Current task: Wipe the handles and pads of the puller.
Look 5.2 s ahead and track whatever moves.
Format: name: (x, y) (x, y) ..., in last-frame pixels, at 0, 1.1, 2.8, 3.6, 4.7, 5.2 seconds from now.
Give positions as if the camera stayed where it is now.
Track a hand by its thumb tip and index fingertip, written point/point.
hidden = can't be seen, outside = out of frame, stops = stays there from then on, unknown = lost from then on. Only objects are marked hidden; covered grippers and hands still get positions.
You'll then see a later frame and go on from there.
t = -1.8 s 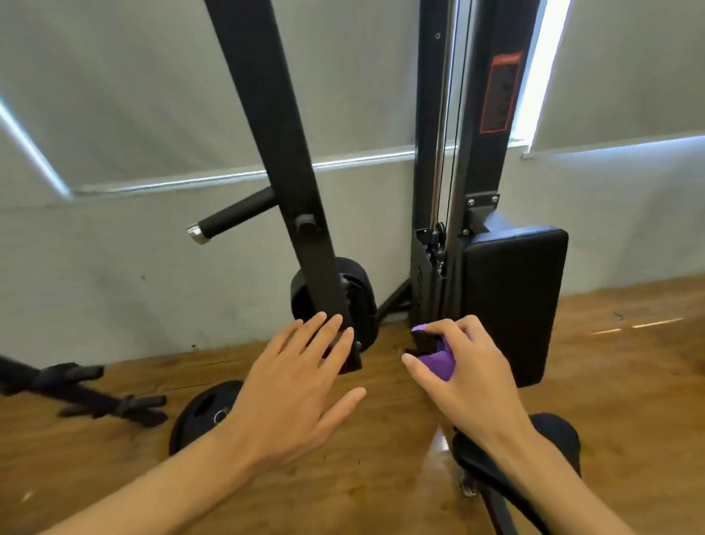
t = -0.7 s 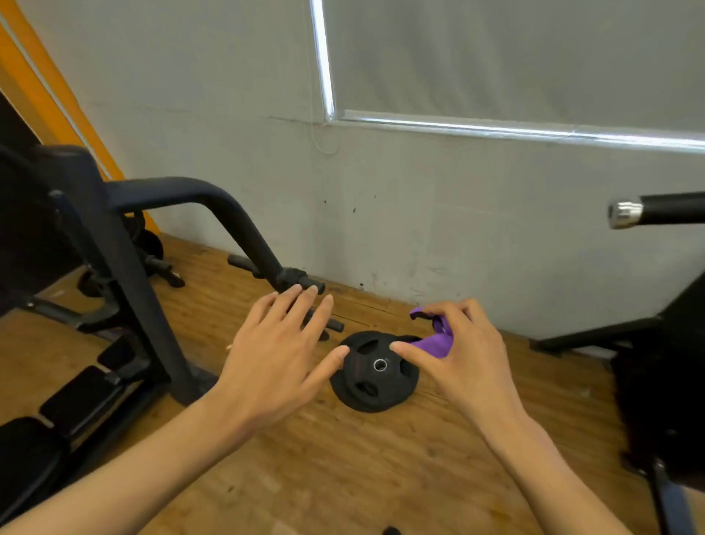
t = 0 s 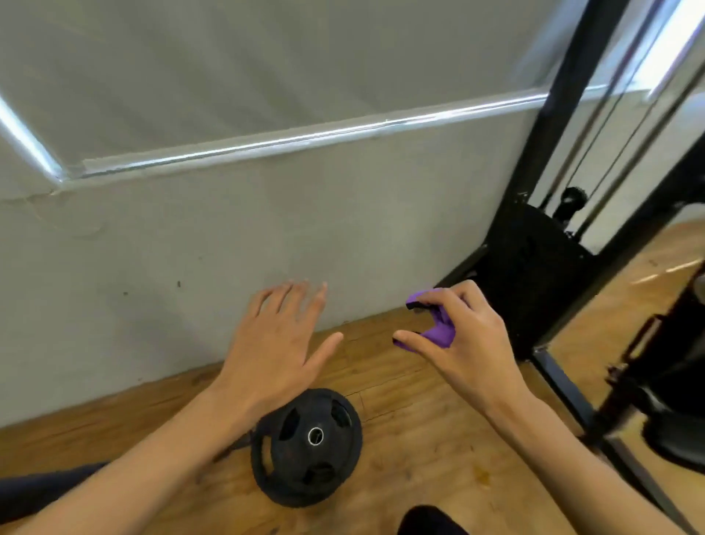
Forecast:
purple cleaning cloth: (437, 327) (656, 189) (700, 378) outside outside outside
left hand: (338, 327)/(318, 291) (615, 167)/(639, 160) outside outside outside outside
right hand: (399, 336)/(412, 298) (630, 177)/(667, 178) (704, 392)/outside outside outside outside

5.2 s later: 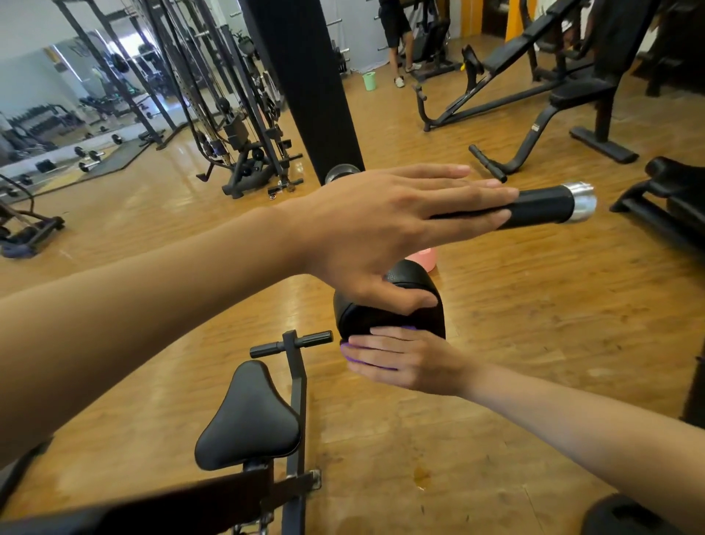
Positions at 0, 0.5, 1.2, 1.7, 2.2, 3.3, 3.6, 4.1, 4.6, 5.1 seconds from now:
purple cleaning cloth: (369, 349) (378, 352) (369, 346) (392, 371) (377, 352) (390, 318) (388, 348) (361, 348) (365, 352) (355, 344)
left hand: (441, 287)/(494, 205) (455, 256)/(507, 200) (454, 259)/(509, 204) (451, 262)/(507, 208) (464, 254)/(514, 199) (471, 243)/(520, 189) (460, 251)/(509, 198) (454, 263)/(502, 211) (439, 276)/(488, 225) (443, 272)/(492, 218)
right hand: (373, 352)/(351, 349) (398, 333)/(369, 336) (386, 333)/(363, 329) (412, 368)/(387, 364) (393, 346)/(373, 341) (408, 310)/(384, 304) (408, 336)/(382, 339) (379, 336)/(358, 331) (377, 367)/(353, 335) (366, 329)/(345, 323)

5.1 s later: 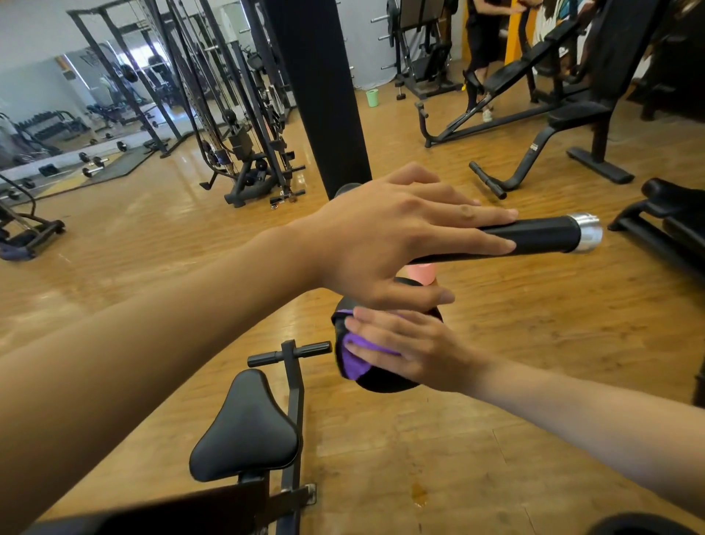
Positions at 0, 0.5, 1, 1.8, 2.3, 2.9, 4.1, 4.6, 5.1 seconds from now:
purple cleaning cloth: (363, 353) (381, 391) (368, 366) (385, 326) (374, 345) (403, 368) (418, 383) (405, 334) (416, 372)
left hand: (458, 282)/(504, 232) (473, 272)/(518, 222) (484, 263)/(525, 212) (492, 255)/(532, 206) (494, 256)/(535, 205) (496, 251)/(536, 203) (494, 261)/(533, 210) (489, 259)/(530, 212) (486, 262)/(521, 217)
right hand: (374, 339)/(355, 332) (401, 373)/(380, 371) (389, 363)/(367, 359) (397, 315)/(379, 311) (397, 335)/(377, 331) (418, 354)/(400, 353) (428, 370)/(409, 367) (419, 330)/(403, 323) (425, 364)/(411, 363)

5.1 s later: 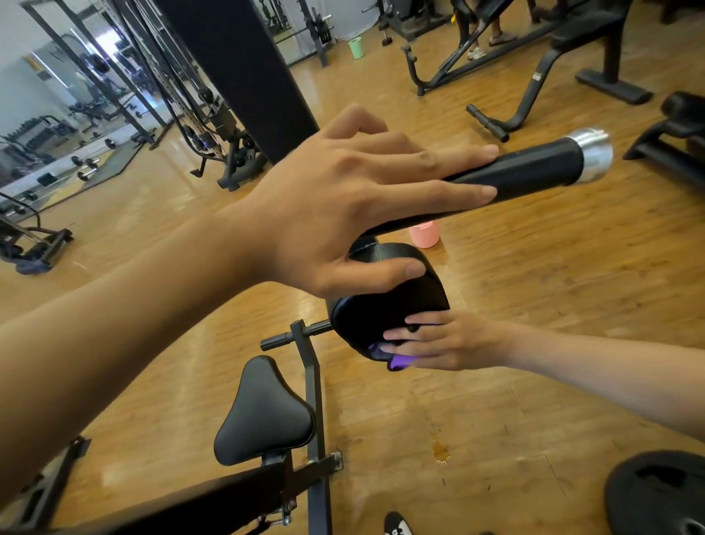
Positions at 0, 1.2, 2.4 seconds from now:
purple cleaning cloth: (400, 357) (395, 272) (407, 323)
left hand: (430, 250)/(476, 182) (457, 228)/(495, 165) (378, 301)/(468, 203)
right hand: (409, 348)/(393, 349) (381, 269)/(394, 237) (390, 312)/(415, 288)

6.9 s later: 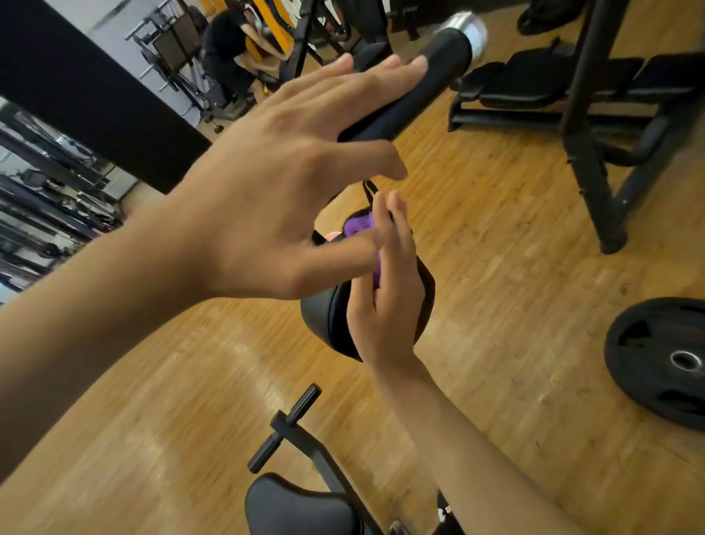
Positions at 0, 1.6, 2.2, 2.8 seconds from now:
purple cleaning cloth: hidden (433, 289) (364, 293) (360, 300)
left hand: (373, 232)/(401, 143) (376, 245)/(396, 176) (376, 244)/(417, 140) (339, 225)/(396, 97)

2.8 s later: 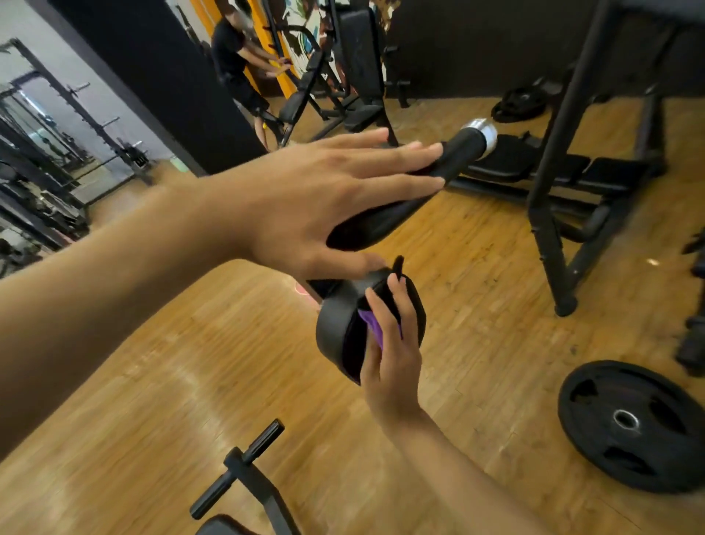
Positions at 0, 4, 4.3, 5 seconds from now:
purple cleaning cloth: (373, 322) (334, 328) (324, 341) (343, 316)
right hand: (368, 316)/(369, 287) (326, 309)/(341, 292) (314, 328)/(323, 301) (325, 299)/(337, 287)

